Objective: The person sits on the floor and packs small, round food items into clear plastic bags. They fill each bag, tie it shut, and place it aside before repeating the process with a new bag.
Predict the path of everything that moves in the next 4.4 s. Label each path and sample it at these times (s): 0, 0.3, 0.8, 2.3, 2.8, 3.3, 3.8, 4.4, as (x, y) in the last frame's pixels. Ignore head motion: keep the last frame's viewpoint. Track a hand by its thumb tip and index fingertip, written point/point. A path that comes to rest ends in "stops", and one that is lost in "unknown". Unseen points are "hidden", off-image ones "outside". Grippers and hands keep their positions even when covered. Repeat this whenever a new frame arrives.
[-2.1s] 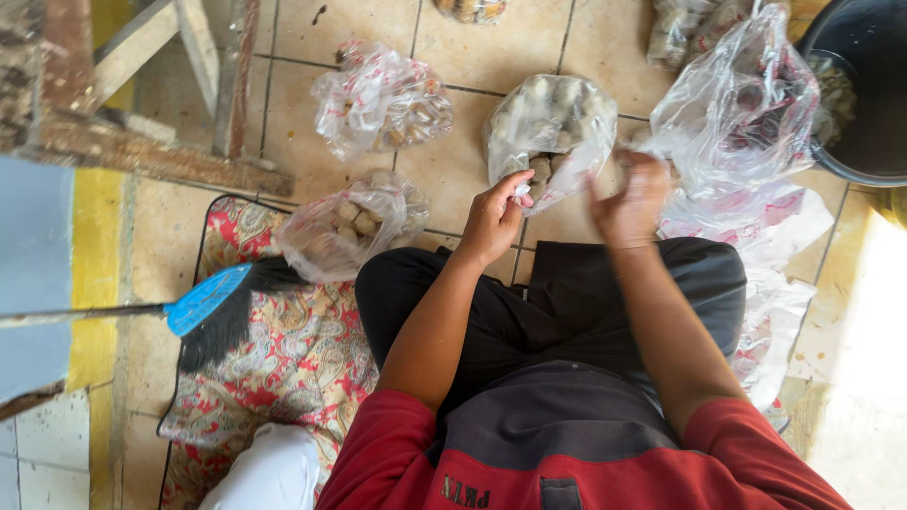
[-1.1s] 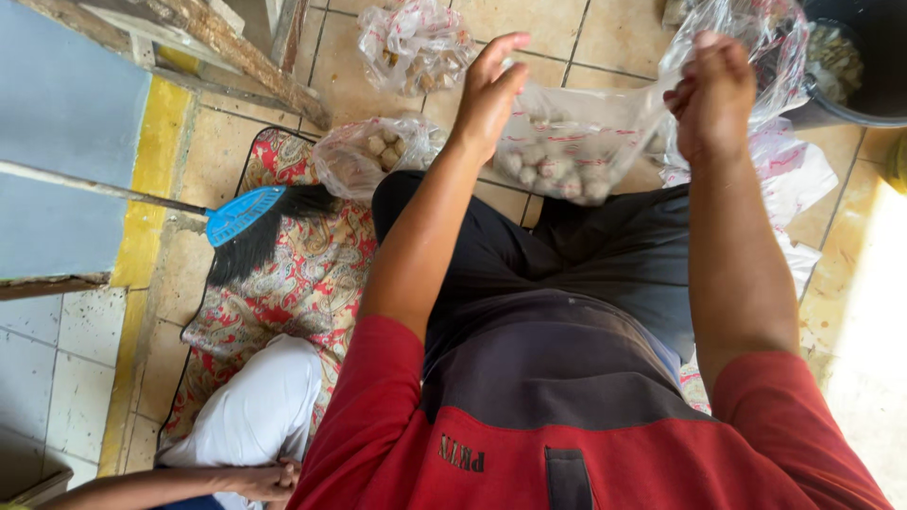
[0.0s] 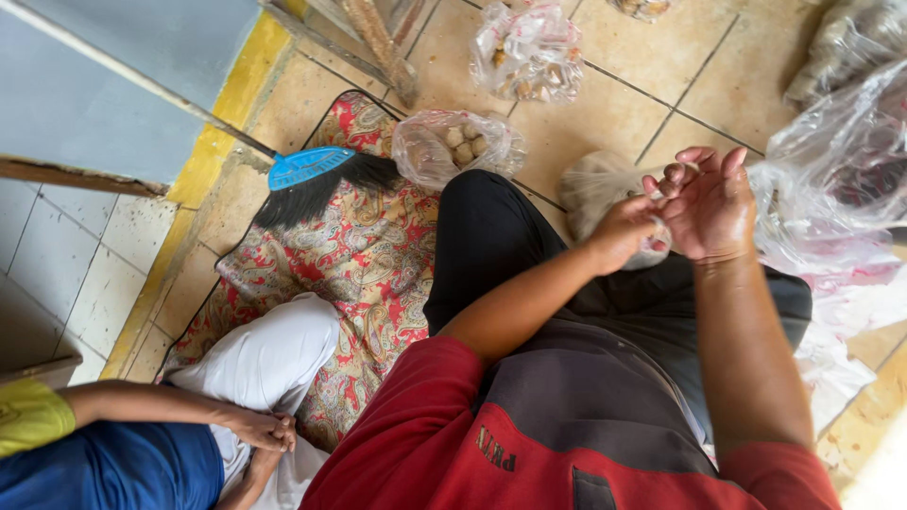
left hand: (671, 218)/(680, 206) (637, 170)/(646, 178) (622, 203)/(641, 184) (602, 186)/(599, 173) (604, 224)/(590, 225) (656, 224)/(648, 235) (633, 180)/(636, 198) (616, 216)/(633, 198)
right hand: (750, 154)/(691, 163) (694, 217)/(670, 215) (611, 228)/(606, 221) (638, 233)/(647, 229) (649, 241)/(651, 242) (631, 233)/(622, 234) (616, 229)/(611, 233) (614, 209)/(602, 220)

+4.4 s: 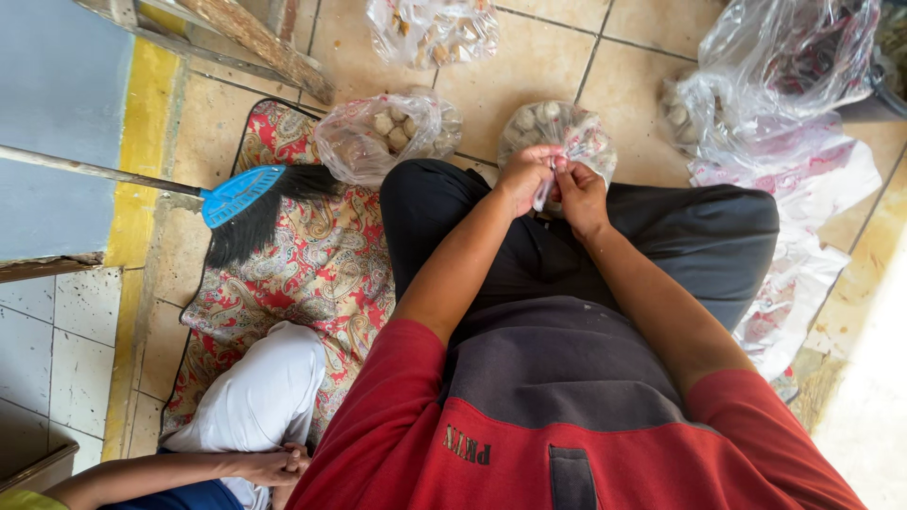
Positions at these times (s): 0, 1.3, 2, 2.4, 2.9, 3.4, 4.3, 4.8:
left hand: (562, 163)/(575, 140) (584, 156)/(570, 176) (564, 159)/(561, 137) (559, 191)/(582, 135) (557, 175)/(576, 157) (585, 163)/(597, 131) (555, 156)/(561, 166) (545, 158)/(543, 173)
right hand: (559, 156)/(550, 171) (566, 173)/(560, 174) (563, 175)/(558, 178) (565, 180)/(563, 180) (604, 188)/(607, 167) (577, 164)/(572, 169) (558, 196)/(571, 180) (558, 184)/(556, 186)

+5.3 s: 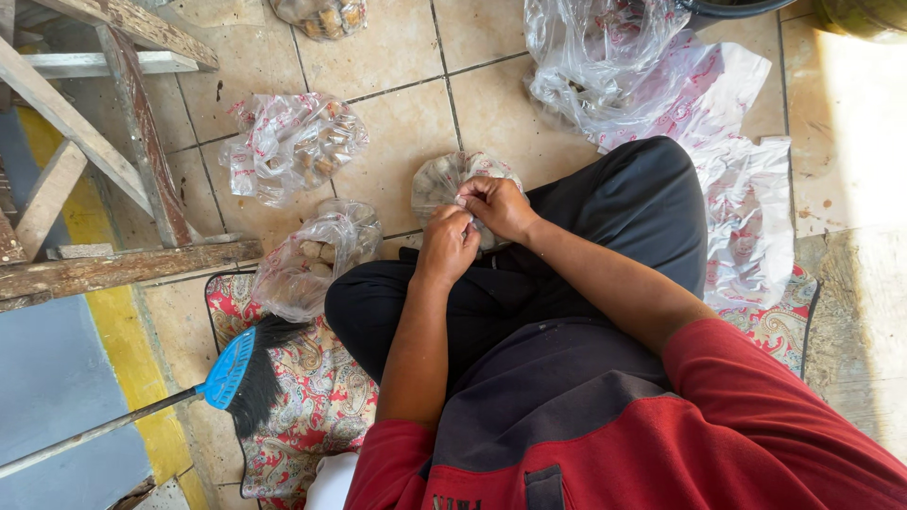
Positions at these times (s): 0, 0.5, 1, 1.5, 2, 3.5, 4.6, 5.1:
left hand: (471, 226)/(469, 222) (462, 212)/(463, 207) (455, 205)/(454, 198) (463, 207)/(460, 205) (434, 196)/(438, 198) (432, 189)/(433, 178) (483, 218)/(481, 212) (459, 183)/(454, 174)
right hand: (465, 201)/(462, 199) (464, 215)/(458, 209) (467, 211)/(464, 210) (467, 205)/(469, 197) (469, 219)/(467, 200) (471, 228)/(472, 203) (520, 252)/(512, 244) (498, 230)/(494, 173)

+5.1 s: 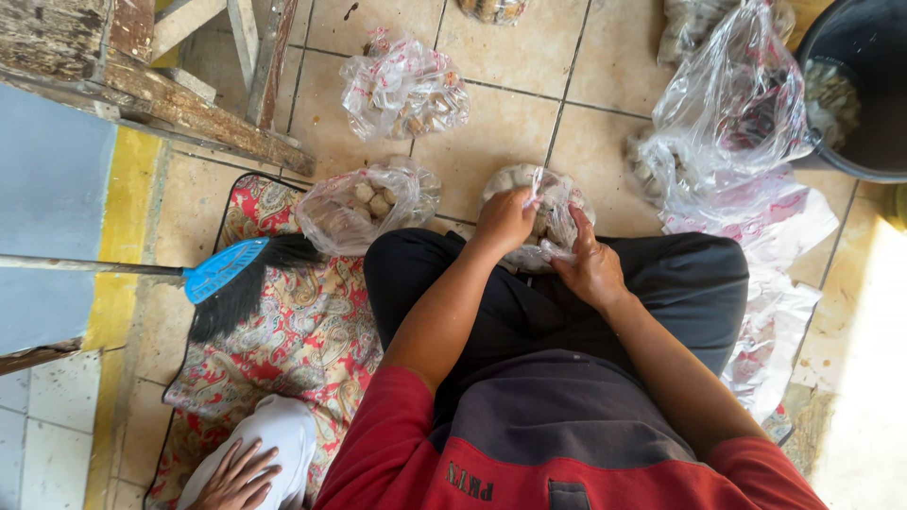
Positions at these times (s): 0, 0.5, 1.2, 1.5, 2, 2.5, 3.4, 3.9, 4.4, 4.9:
clear plastic bag of meatballs: (539, 213) (541, 218) (591, 2) (600, 2) stops
large crumpled clear plastic bag: (737, 92) (737, 92) (737, 92) (737, 92) (737, 92) (737, 92) (761, 126) (722, 61) stops
small tied bag of meatballs: hidden (726, 22) (726, 22) (726, 22) (726, 22) (726, 22) (726, 22) (739, 43) (719, 53) (550, 76)
left hand: (536, 204)/(535, 194) (502, 151)/(505, 150) (516, 166)/(522, 173) (519, 169)/(527, 176) (521, 172)/(527, 180) (524, 176)/(532, 183) (512, 175)/(518, 184) (514, 186)/(520, 193) (527, 179)/(534, 188) (531, 175)/(538, 184)
right hand: (552, 261)/(573, 211) (565, 189)/(558, 199) outside (580, 63)/(597, 3) unknown

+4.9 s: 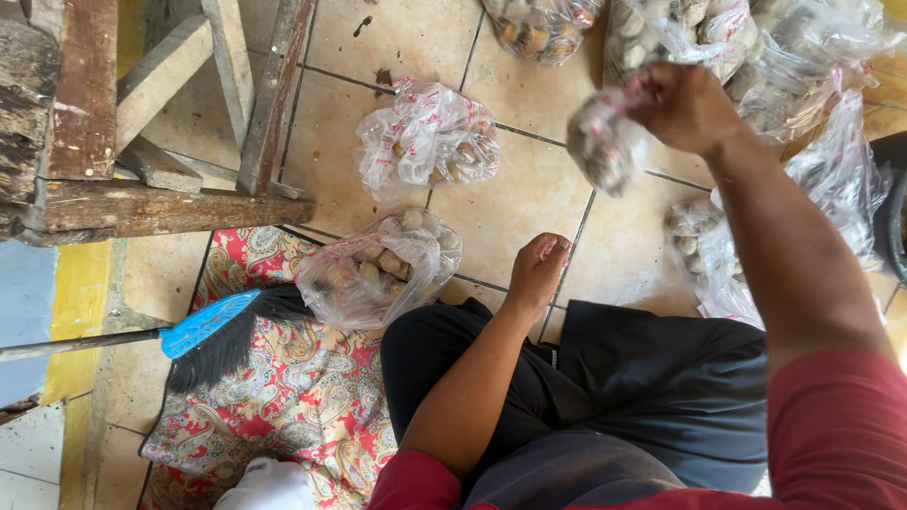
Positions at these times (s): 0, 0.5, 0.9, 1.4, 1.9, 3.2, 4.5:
large crumpled clear plastic bag: (836, 177) (836, 177) (844, 210) (813, 205) (785, 201) stops
small tied bag of meatballs: (607, 142) (585, 6) (585, 6) (585, 6) (585, 6) hidden hidden
clear plastic bag of meatballs: (794, 68) (794, 68) (794, 68) (794, 68) hidden (577, 319) (566, 237)
left hand: (567, 242)/(572, 249) (559, 245)/(564, 252) (555, 251)/(560, 257) (551, 258)/(555, 267) (548, 229)/(551, 234) (517, 308)/(528, 297) (470, 246)/(461, 245)
right hand: (625, 112)/(636, 103) (626, 15)/outside (796, 115)/(824, 109) unknown

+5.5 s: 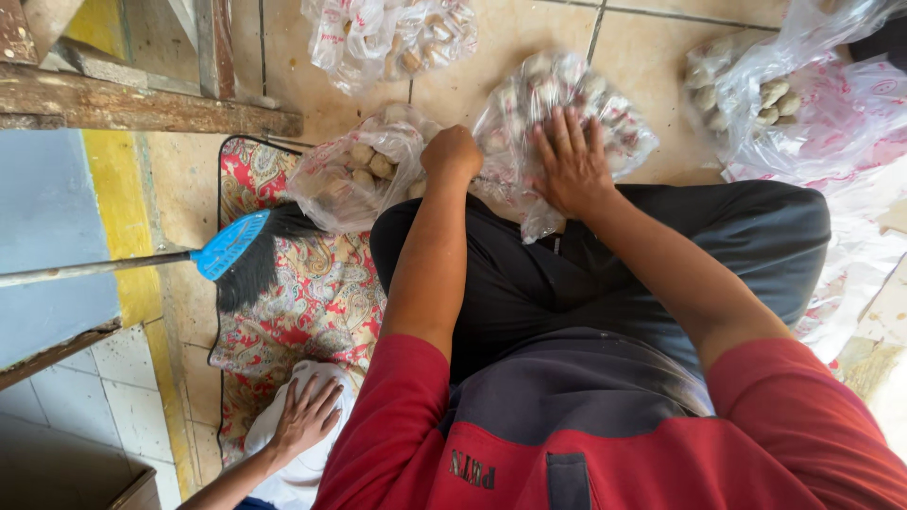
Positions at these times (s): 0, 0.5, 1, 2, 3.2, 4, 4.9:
clear plastic bag of meatballs: (557, 130) (550, 120) (553, 127) (558, 131) (551, 141) (553, 145) (557, 150)
left hand: (468, 152)/(464, 151) (543, 191)/(539, 167) (559, 244)/(542, 227) (535, 163)/(545, 131) (561, 202)/(564, 165) (561, 182)/(556, 156) (595, 182)/(578, 132)
right hand: (532, 175)/(547, 121) (553, 157)/(575, 102) (655, 173)/(652, 167) (571, 228)/(566, 184) (597, 175)/(593, 139) (593, 162)/(581, 120) (582, 102)/(565, 73)

